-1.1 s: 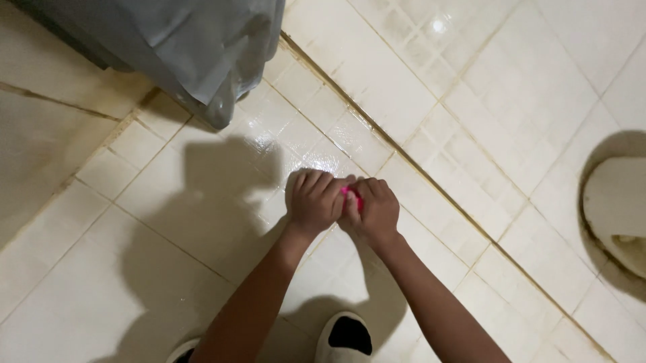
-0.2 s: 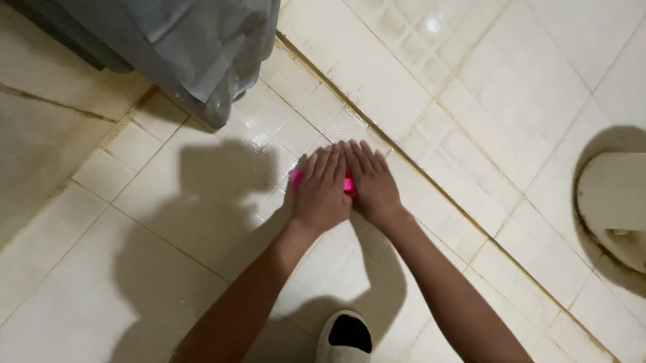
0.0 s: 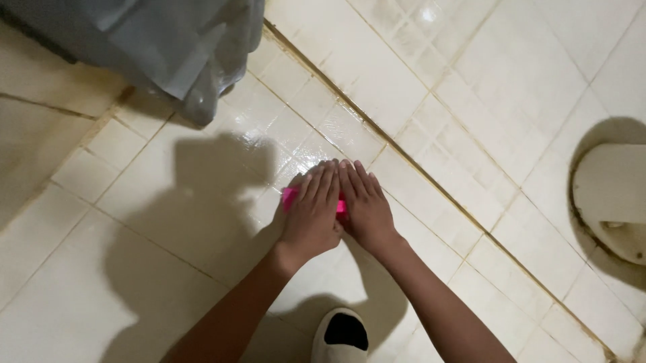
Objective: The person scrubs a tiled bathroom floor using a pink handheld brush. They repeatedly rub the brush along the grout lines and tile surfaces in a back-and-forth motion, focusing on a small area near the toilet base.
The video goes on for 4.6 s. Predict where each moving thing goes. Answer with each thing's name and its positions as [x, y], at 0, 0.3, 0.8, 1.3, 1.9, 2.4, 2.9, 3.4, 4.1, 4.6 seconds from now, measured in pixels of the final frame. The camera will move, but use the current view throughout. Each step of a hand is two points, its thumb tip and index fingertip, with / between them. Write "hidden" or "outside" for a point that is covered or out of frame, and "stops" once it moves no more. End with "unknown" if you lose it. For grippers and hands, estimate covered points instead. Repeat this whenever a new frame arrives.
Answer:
pink scrub brush: [323, 204] [328, 170] [333, 157] [333, 152] [318, 146] [320, 158] [383, 125] [413, 80] [388, 86] [407, 77]
left hand: [336, 214]/[335, 166] [334, 168]/[336, 135] [339, 155]/[342, 120] [337, 147]/[344, 111] [318, 141]/[328, 104] [327, 156]/[335, 119] [394, 127]/[410, 96] [416, 84]/[437, 40] [389, 89]/[402, 52] [409, 94]/[424, 46]
right hand: [338, 210]/[342, 163] [338, 180]/[346, 127] [343, 169]/[353, 118] [343, 166]/[356, 111] [326, 163]/[336, 107] [331, 177]/[340, 122] [389, 146]/[406, 107] [417, 104]/[436, 49] [395, 103]/[408, 57] [408, 99]/[431, 48]

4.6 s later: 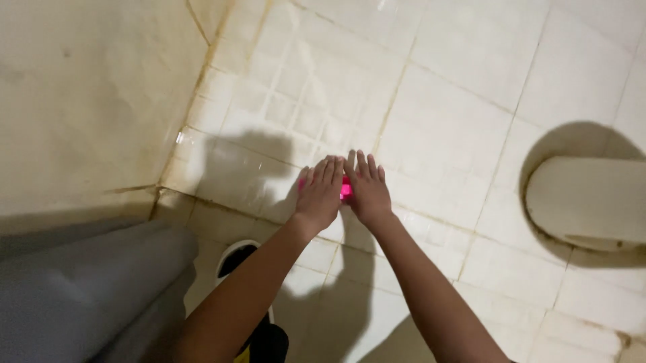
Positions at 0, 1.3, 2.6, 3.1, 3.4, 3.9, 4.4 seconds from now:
pink scrub brush: [334, 188] [341, 162] [342, 189] [335, 182] [341, 153] [355, 171] [370, 166]
left hand: [341, 201]/[338, 161] [345, 163]/[347, 130] [344, 190]/[353, 158] [335, 186]/[342, 153] [348, 156]/[347, 121] [361, 180]/[366, 144] [375, 176]/[382, 139]
right hand: [343, 202]/[347, 157] [352, 173]/[357, 128] [348, 198]/[359, 158] [343, 194]/[351, 152] [354, 166]/[357, 122] [369, 185]/[373, 149] [378, 179]/[387, 139]

